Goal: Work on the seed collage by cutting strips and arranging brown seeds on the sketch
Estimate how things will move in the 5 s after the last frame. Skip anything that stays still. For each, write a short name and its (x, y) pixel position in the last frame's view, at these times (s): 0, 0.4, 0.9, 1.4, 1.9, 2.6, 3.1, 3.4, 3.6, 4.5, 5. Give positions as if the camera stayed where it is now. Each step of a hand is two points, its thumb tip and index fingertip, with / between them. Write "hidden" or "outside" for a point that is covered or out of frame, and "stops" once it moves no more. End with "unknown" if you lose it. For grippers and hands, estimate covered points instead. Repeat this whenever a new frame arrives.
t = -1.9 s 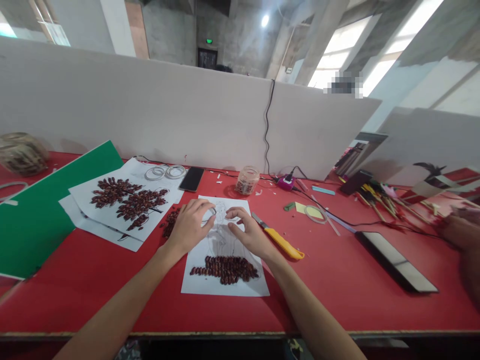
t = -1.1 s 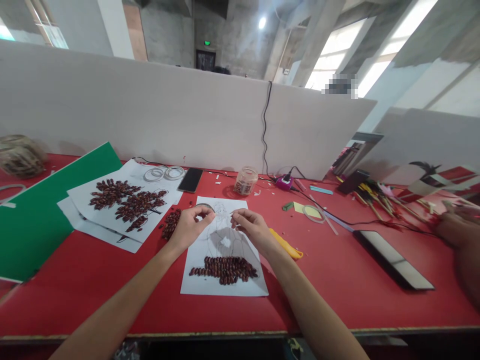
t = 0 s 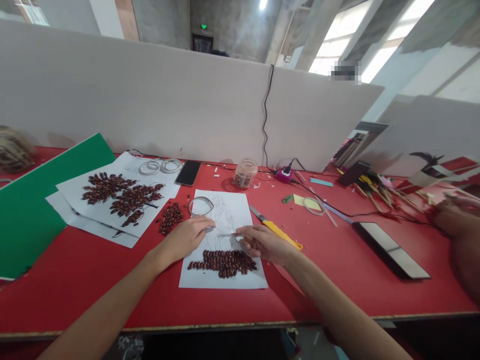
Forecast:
yellow utility knife: (277, 231) (277, 231) (277, 231) (277, 231) (277, 231) (277, 231) (277, 231) (284, 229) (279, 227) (275, 247) (275, 249)
left hand: (203, 228)/(217, 227) (205, 230)/(219, 230) (209, 233)/(221, 234) (211, 238)/(219, 238) (212, 239)/(220, 237) (210, 238)/(221, 237) (207, 237)/(220, 237) (202, 231)/(213, 232) (209, 232)/(218, 233) (222, 240)/(233, 239) (223, 239)/(233, 239)
right hand: (239, 231)/(237, 236) (242, 232)/(240, 238) (242, 233)/(238, 238) (242, 228)/(239, 238) (249, 227)/(241, 230) (256, 238)/(239, 236) (258, 245)/(239, 237) (274, 232)/(269, 223) (276, 231)/(272, 226) (269, 250)/(259, 246) (268, 253)/(258, 248)

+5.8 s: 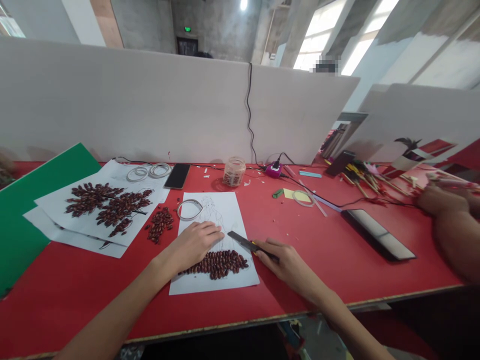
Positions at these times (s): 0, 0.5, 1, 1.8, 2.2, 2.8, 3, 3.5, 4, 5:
yellow utility knife: (253, 246) (252, 247) (251, 248) (260, 243) (257, 247) (258, 248) (259, 248) (260, 249) (262, 247) (267, 249)
left hand: (213, 239)/(225, 238) (212, 239)/(224, 236) (212, 237)/(225, 234) (208, 239)/(223, 237) (207, 240)/(223, 238) (208, 241)/(224, 238) (207, 241)/(223, 238) (207, 241)/(224, 238) (208, 241)/(225, 238) (223, 234)/(222, 237)
right hand: (259, 250)/(249, 245) (260, 255)/(247, 243) (264, 257)/(251, 250) (266, 249)/(253, 243) (263, 252)/(249, 245) (264, 253)/(250, 246) (263, 254)/(249, 246) (262, 253)/(249, 246) (262, 253)/(249, 245) (261, 251)/(252, 255)

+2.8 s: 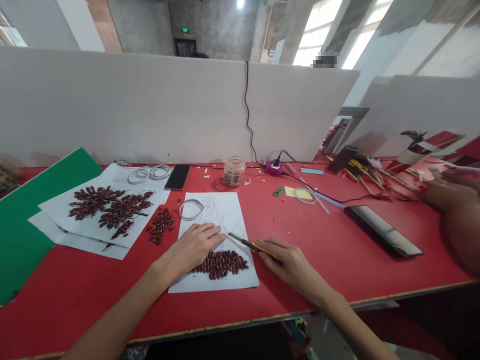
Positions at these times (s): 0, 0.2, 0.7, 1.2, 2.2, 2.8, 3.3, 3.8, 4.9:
yellow utility knife: (255, 247) (255, 248) (254, 247) (255, 246) (255, 247) (254, 246) (252, 245) (250, 245) (220, 222)
left hand: (208, 241)/(225, 238) (208, 241)/(224, 238) (208, 241)/(225, 237) (209, 241)/(225, 238) (224, 234)/(223, 237) (221, 231)/(221, 234) unknown
right hand: (264, 252)/(251, 245) (264, 253)/(249, 246) (263, 252)/(250, 245) (263, 252)/(250, 244) (262, 250)/(253, 254) (261, 250)/(254, 256) (260, 250)/(250, 251) (260, 250)/(249, 247) (221, 219)/(217, 220)

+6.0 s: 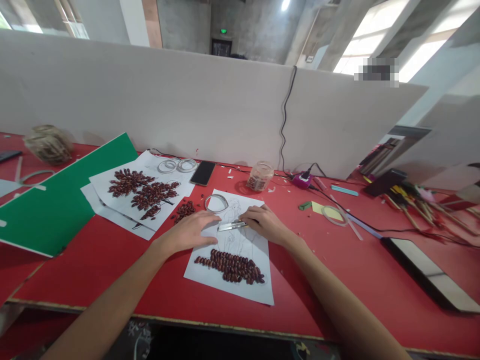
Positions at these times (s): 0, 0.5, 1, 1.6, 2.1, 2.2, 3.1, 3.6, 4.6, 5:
left hand: (217, 240)/(221, 220) (217, 240)/(221, 220) (216, 241)/(221, 219) (217, 240)/(222, 219) (217, 240)/(221, 220) (216, 240)/(222, 219) (215, 235)/(219, 230) (210, 237)/(220, 239) (209, 240)/(215, 240) (208, 240)/(214, 240)
right hand: (244, 218)/(239, 221) (243, 218)/(239, 223) (244, 216)/(240, 220) (243, 217)/(238, 222) (243, 216)/(239, 222) (243, 216)/(239, 222) (246, 213)/(243, 218) (249, 212)/(247, 217) (242, 231)/(239, 230) (241, 231)/(238, 231)

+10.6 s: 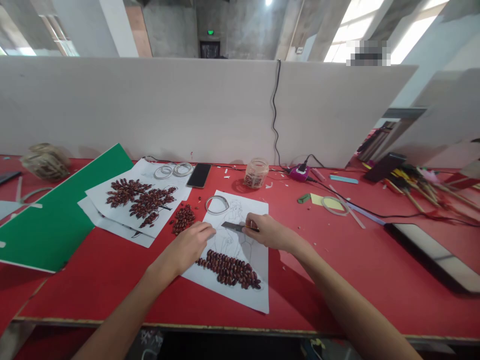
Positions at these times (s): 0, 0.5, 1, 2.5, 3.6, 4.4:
yellow utility knife: (245, 229) (247, 231) (251, 239) (257, 209) (259, 211) (265, 215)
left hand: (204, 237)/(217, 238) (203, 236)/(218, 235) (203, 237)/(218, 237) (207, 219)/(211, 218) (225, 215)/(224, 218) (223, 220)/(229, 219)
right hand: (245, 228)/(248, 229) (245, 231)/(250, 233) (249, 234)/(267, 245) (258, 210)/(255, 205) (247, 206)/(245, 210) (236, 220)/(231, 205)

